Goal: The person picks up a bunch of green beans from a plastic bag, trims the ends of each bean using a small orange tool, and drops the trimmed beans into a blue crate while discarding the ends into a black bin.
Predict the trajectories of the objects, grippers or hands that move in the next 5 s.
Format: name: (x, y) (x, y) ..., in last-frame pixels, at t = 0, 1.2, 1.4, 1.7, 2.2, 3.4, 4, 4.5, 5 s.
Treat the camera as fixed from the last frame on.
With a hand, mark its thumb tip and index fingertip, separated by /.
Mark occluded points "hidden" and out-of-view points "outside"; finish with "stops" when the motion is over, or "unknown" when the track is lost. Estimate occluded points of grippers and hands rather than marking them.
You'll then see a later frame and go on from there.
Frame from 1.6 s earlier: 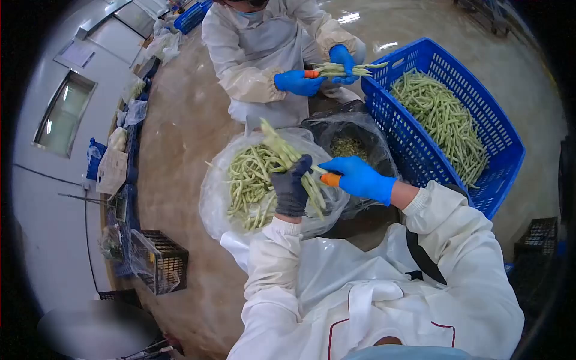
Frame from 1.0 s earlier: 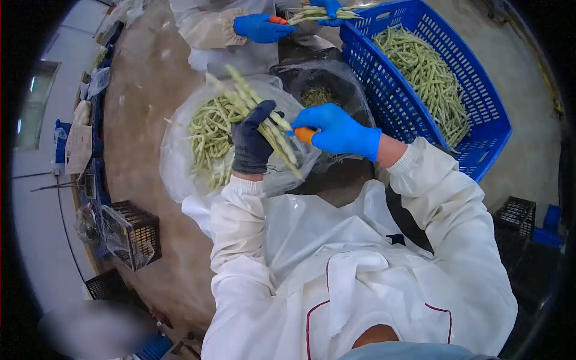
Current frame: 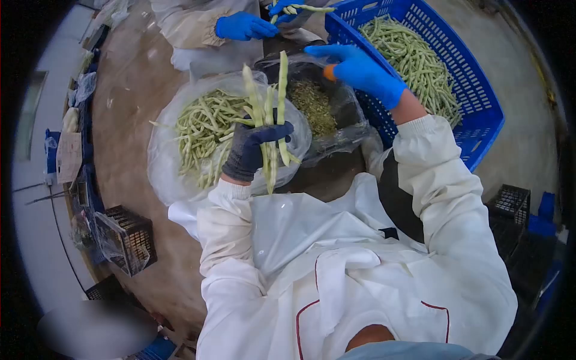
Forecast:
small orange trimming tool: (330, 72) (312, 101) (311, 101) (305, 100) hidden (322, 78) (408, 38) (317, 88) (318, 93)
bunch of green beans: (269, 119) (278, 125) (277, 123) (278, 112) (197, 116) (260, 126) (259, 120) (273, 116) (280, 114)
left hand: (284, 132)/(282, 121) (294, 132)/(293, 118) (290, 131)/(287, 116) (291, 123)/(283, 110) (190, 106)/(190, 98) (269, 120)/(276, 107) (272, 116)/(277, 105) (283, 117)/(286, 113) (294, 128)/(286, 119)
right hand: (323, 70)/(309, 56) (309, 100)/(296, 93) (311, 99)/(301, 94) (310, 94)/(299, 87) (334, 104)/(333, 100) (319, 70)/(305, 52) (405, 32)/(414, 25) (312, 89)/(297, 83) (316, 94)/(302, 89)

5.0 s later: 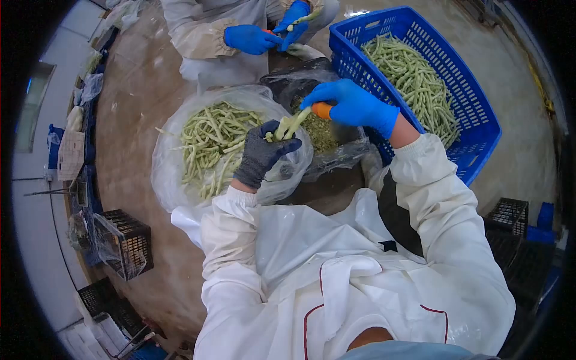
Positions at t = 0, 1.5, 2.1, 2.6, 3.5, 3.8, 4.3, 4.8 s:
small orange trimming tool: (321, 110) (292, 128) (386, 32) (306, 97) (317, 106) (314, 108) (300, 109) (334, 89)
bunch of green beans: (285, 129) (232, 119) (268, 141) (283, 134) (285, 130) stops
left hand: (298, 142)/(290, 134) (234, 110)/(233, 99) (284, 149)/(288, 134) (298, 141)/(300, 127) (292, 145)/(285, 132) (293, 142)/(290, 129) (300, 138)/(299, 126) (301, 138)/(303, 130)
right hand: (320, 110)/(306, 106) (291, 133)/(280, 134) (378, 35)/(378, 23) (299, 97)/(287, 90) (317, 109)/(308, 107) (313, 113)/(302, 111) (294, 113)/(285, 109) (330, 88)/(322, 77)

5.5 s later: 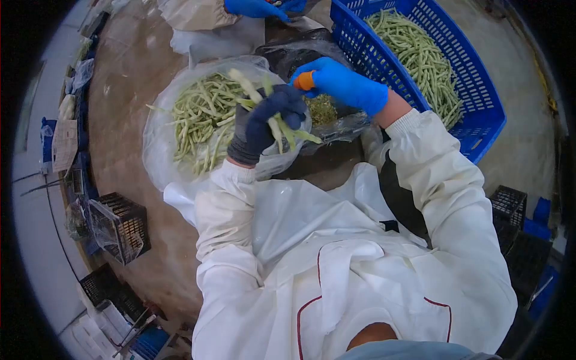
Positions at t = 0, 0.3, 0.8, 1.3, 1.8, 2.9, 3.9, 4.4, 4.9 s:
small orange trimming tool: (305, 81) (321, 78) (299, 99) (312, 89) (308, 94) (360, 49) (329, 74) (315, 92) (313, 89)
bunch of green beans: (268, 110) (242, 101) (241, 98) (256, 104) (257, 94) (270, 93) (269, 98) (285, 112) (286, 112)
left hand: (270, 97)/(288, 91) (219, 84)/(231, 68) (222, 83)/(232, 68) (266, 93)/(275, 83) (280, 100)/(275, 86) (287, 102)/(288, 94) (285, 106)/(290, 98) (286, 124)/(287, 116) (295, 121)/(292, 111)
right hand: (303, 90)/(288, 87) (318, 75)/(306, 67) (297, 102)/(287, 102) (312, 93)/(303, 89) (307, 94)/(295, 92) (355, 47)/(350, 30) (320, 71)/(309, 64) (311, 91)/(299, 88) (307, 90)/(296, 87)

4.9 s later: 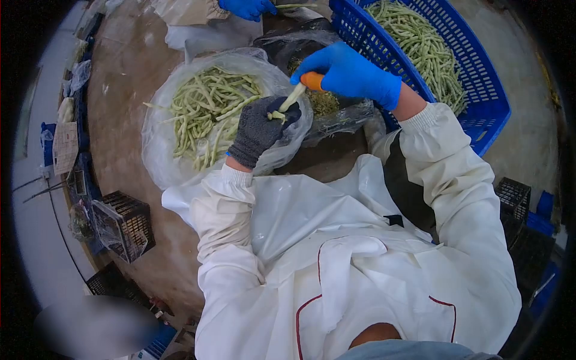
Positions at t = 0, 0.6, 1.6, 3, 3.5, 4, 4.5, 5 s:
small orange trimming tool: (312, 81) (321, 66) (300, 95) (332, 20) (300, 66) (342, 35) (306, 96) (306, 75)
bunch of green beans: (285, 105) (234, 92) (244, 91) (275, 110) (284, 105) (269, 112) (281, 100) (232, 91)
left hand: (295, 114)/(291, 104) (234, 77)/(250, 72) (235, 75)/(250, 70) (283, 113)/(293, 98) (296, 107)/(303, 98) (285, 95)/(290, 88) (289, 102)/(288, 89) (239, 82)/(240, 71)
right hand: (307, 81)/(295, 79) (317, 66)/(313, 62) (300, 101)/(287, 97) (325, 24)/(318, 12) (292, 62)/(283, 51) (340, 37)/(326, 20) (308, 93)/(307, 89) (307, 75)/(304, 75)

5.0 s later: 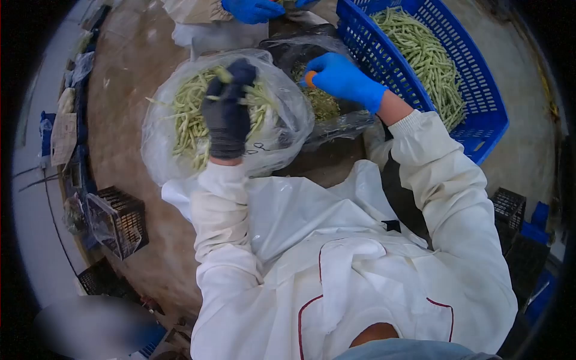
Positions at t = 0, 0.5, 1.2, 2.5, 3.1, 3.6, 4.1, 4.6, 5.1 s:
small orange trimming tool: (311, 79) (291, 103) (291, 113) (417, 18) (305, 116) (308, 99) (312, 77) (306, 81) (301, 84)
bunch of green beans: (239, 90) (224, 94) (244, 90) (261, 109) (261, 99) (286, 82) (274, 87) (292, 103) (209, 90)
left hand: (247, 82)/(248, 70) (185, 86)/(196, 67) (244, 77)/(257, 73) (280, 96)/(295, 100) (207, 70)/(227, 57) (214, 77)/(230, 74) (277, 98)/(278, 89) (290, 104)/(293, 92) (215, 88)/(216, 78)
right hand: (313, 79)/(310, 79) (288, 105)/(271, 96) (289, 112)/(283, 102) (410, 10)/(409, 5) (300, 120)/(289, 113) (301, 105)/(290, 105) (306, 78)/(289, 61) (304, 84)/(293, 83) (340, 75)/(331, 71)

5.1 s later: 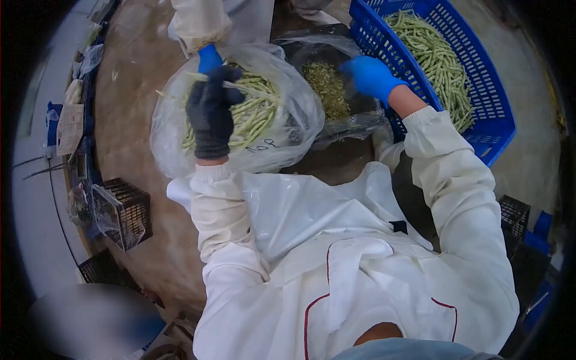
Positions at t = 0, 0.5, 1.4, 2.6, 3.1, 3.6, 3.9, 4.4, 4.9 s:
small orange trimming tool: (316, 81) (311, 84) (343, 57) (306, 94) (354, 68) (318, 110) (317, 147) (333, 65) (444, 22)
bunch of green beans: (223, 84) (289, 86) (293, 92) (299, 95) (280, 98) (264, 83) (287, 91) (292, 97) hidden
left hand: (229, 81)/(231, 72) (293, 97)/(295, 84) (289, 92)/(294, 72) (296, 103)/(301, 81) (264, 86)/(270, 68) (244, 75)/(248, 63) (293, 86)/(296, 83) (301, 95)/(310, 93) (271, 118)/(271, 111)
right hand: (353, 75)/(344, 70) (305, 84)/(294, 73) (335, 53)/(328, 42) (307, 92)/(301, 85) (352, 62)/(339, 47) (318, 114)/(312, 110) (323, 135)/(324, 130) (331, 61)/(324, 42) (436, 15)/(438, 12)

